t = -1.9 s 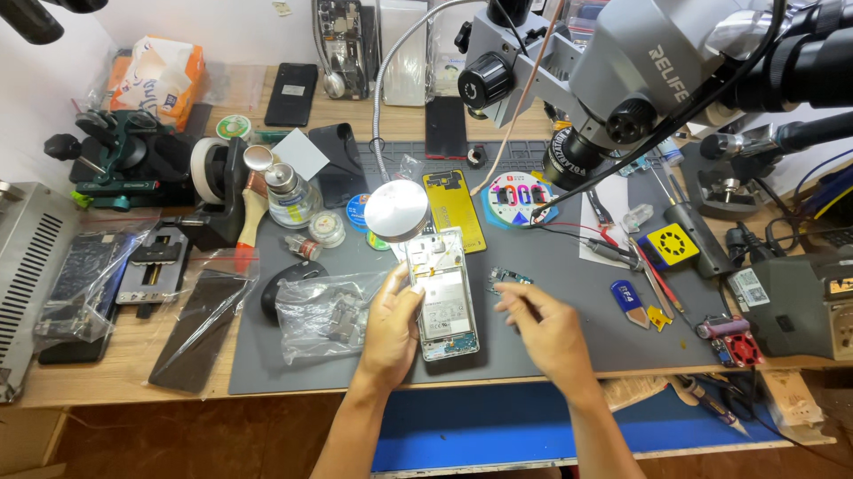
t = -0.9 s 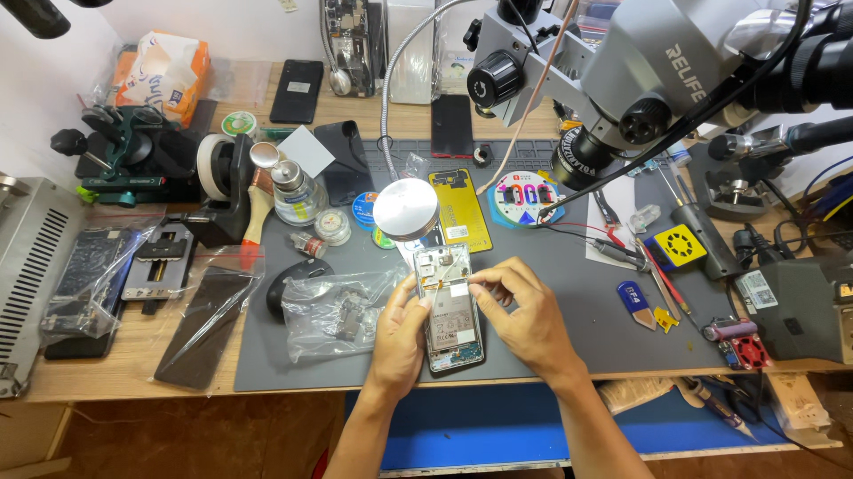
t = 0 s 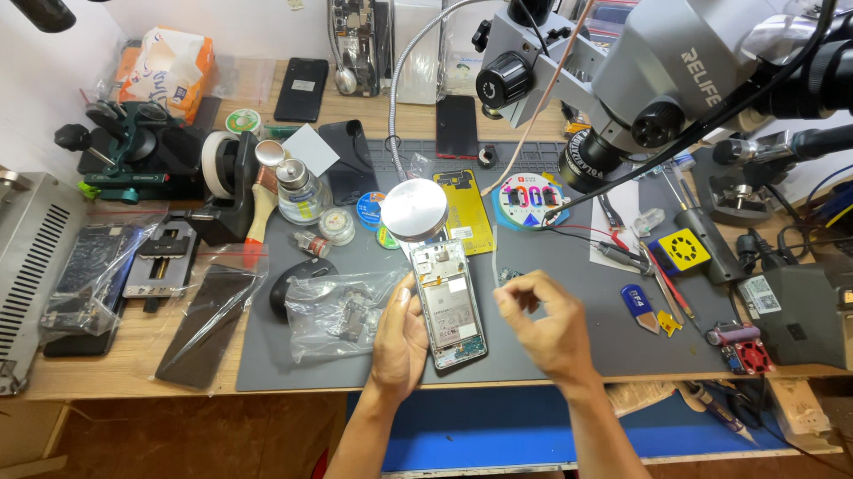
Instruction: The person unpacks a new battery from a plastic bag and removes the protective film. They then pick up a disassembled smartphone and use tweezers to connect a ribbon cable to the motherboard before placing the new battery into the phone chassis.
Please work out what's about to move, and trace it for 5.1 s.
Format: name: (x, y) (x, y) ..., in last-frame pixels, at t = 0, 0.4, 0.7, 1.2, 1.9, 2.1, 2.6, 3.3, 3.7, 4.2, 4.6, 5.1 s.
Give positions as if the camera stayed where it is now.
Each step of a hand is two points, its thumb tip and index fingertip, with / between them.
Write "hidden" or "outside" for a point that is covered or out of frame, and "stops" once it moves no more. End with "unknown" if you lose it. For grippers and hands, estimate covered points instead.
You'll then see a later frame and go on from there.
small phone motherboard: (514, 279) (514, 279) (514, 279) (514, 279) (528, 287) (523, 287) (516, 289) (522, 289) (525, 298) (523, 295) (480, 245) (450, 271)
thin white antenna cable: (494, 259) (538, 247) (544, 248) (548, 256) (534, 266) stops
left hand: (403, 287)/(435, 260) (397, 287)/(426, 263) (395, 289)/(418, 262) (393, 287)/(426, 266) (400, 286)/(433, 263) (401, 286)/(434, 264) (399, 287)/(436, 264) (400, 287)/(437, 265) (399, 287)/(437, 267) (400, 288)/(438, 267) stops
right hand: (500, 294)/(504, 299) (543, 278)/(546, 283) (548, 273)/(551, 278) (543, 289)/(547, 277) (505, 294)/(510, 266) (502, 295)/(507, 272) (494, 300)/(495, 265) (511, 289)/(509, 271) (540, 295)/(531, 277) (550, 293)/(541, 286) (505, 245)/(502, 234) (480, 259)/(472, 253)

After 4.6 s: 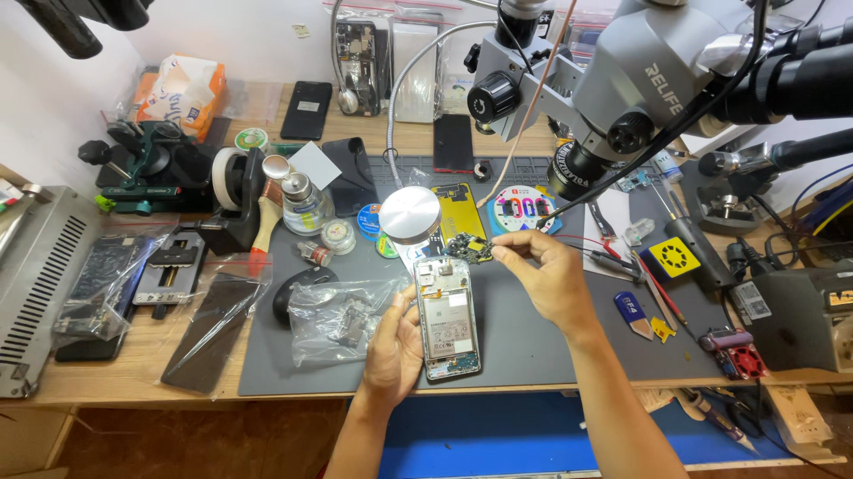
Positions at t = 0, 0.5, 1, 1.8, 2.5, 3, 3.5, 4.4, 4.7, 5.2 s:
small phone motherboard: (469, 249) (443, 273) (441, 275) stops
left hand: (401, 296)/(436, 279) (404, 296)/(438, 278) (406, 296)/(436, 277) (414, 299)/(434, 283) stops
right hand: (496, 253)/(493, 243) (472, 266)/(465, 261) (467, 266)/(459, 262) (464, 263)/(459, 258) (454, 262)/(464, 266) (457, 256)/(453, 251) (460, 278)/(461, 253) (439, 284)/(441, 252) (442, 278)/(440, 253) (433, 265)/(430, 246)

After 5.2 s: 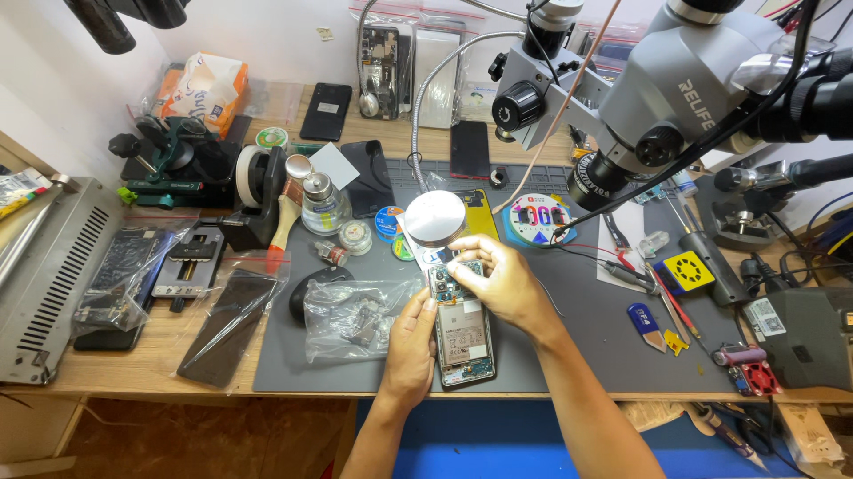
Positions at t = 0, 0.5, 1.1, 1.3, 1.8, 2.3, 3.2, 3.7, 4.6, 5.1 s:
right hand: (451, 268)/(449, 249) (450, 264)/(446, 266) (455, 277)/(451, 257) (458, 285)/(450, 254) (456, 283)/(449, 252) (466, 270)/(453, 256) (456, 285)/(453, 252) (458, 286)/(453, 251) (479, 305)/(471, 285) (479, 295)/(481, 305)

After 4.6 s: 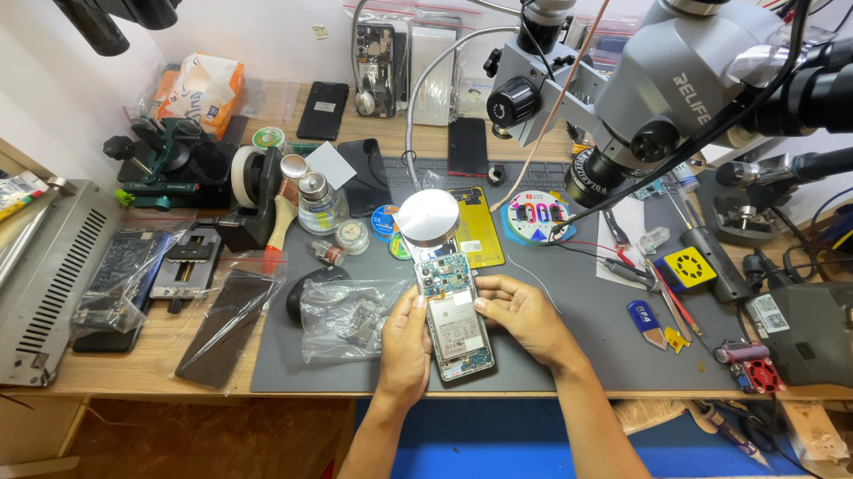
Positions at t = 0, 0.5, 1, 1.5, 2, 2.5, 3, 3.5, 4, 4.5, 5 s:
disassembled smartphone chassis: (456, 318) (459, 322) (462, 326) (464, 325) (463, 323) (465, 316) (460, 319) (452, 317) (478, 326) stops
small phone motherboard: (444, 274) (449, 277) (455, 282) (458, 281) (456, 279) (455, 274) (451, 279) (436, 276) (456, 290) stops
metal tweezers: (670, 302) (670, 302) (670, 302) (670, 302) (670, 302) (662, 288) (679, 301) (587, 323) (564, 277) (538, 267) (534, 267)
left hand: (423, 297)/(439, 279) (429, 298)/(446, 281) (434, 299)/(454, 284) (438, 300)/(457, 282) (441, 307)/(445, 281) (457, 310)/(445, 276) (448, 270)/(447, 252) (437, 273)/(447, 259) (453, 286)/(458, 274) (457, 291)/(461, 271) (459, 289)/(465, 270)
right hand: (477, 303)/(469, 282) (477, 292)/(479, 302) (485, 283)/(479, 276) (482, 280)/(481, 282) (512, 283)/(500, 277) (667, 306)/(670, 305) (706, 314)/(699, 310) (584, 321)/(594, 291) (538, 279)/(523, 278) (509, 273)/(500, 272) (503, 274)/(497, 272)

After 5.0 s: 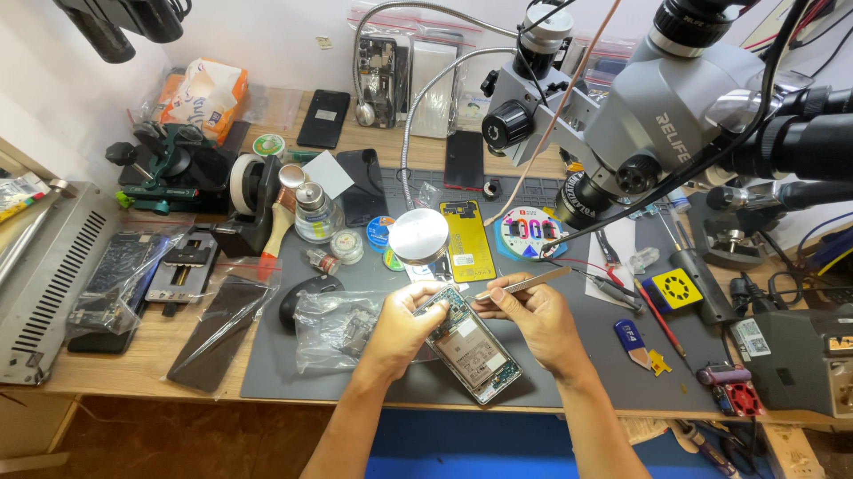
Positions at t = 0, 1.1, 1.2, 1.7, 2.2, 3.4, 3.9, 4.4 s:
metal tweezers: (524, 285) (518, 290) (518, 295) (509, 320) (510, 321) (511, 322) (510, 318) (526, 310)
left hand: (450, 303)/(457, 283) (450, 303)/(448, 294) stops
right hand: (493, 290)/(488, 287) (483, 298)/(479, 293) (483, 303)/(479, 295) (477, 321)/(469, 305) (478, 320)/(473, 309) (479, 321)/(473, 309) (478, 318)/(471, 307) (494, 310)/(487, 301)

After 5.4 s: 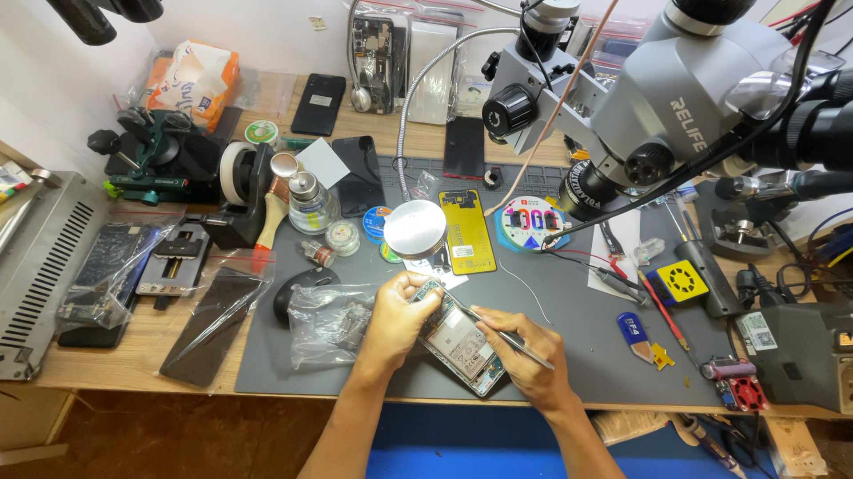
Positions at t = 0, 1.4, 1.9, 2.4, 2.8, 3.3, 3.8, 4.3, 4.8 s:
disassembled smartphone chassis: (457, 338) (472, 333) (481, 327) (483, 329) (484, 329) (472, 325) (403, 306) (399, 310) (396, 311)
small phone motherboard: (432, 299) (453, 302) (469, 286) (472, 290) (474, 290) (457, 287) (375, 271) (371, 274) (368, 275)
metal tweezers: (510, 341) (507, 345) (525, 337) (517, 309) (513, 305) (530, 298) (569, 303) stops
left hand: (440, 290)/(439, 287) (443, 276)/(452, 265) (463, 309)/(465, 287) (467, 312)/(469, 285) (469, 315)/(471, 287) (455, 313)/(455, 288) (386, 306)/(383, 275) (385, 318)/(375, 283) (381, 318)/(373, 280)
right hand: (480, 333)/(485, 327) (456, 376)/(495, 307) (487, 343)/(512, 298) (484, 308)/(498, 266) (477, 305)/(490, 260) (513, 292)/(514, 261) (598, 309)/(570, 280) (435, 257)/(450, 254) (432, 234)/(448, 230)

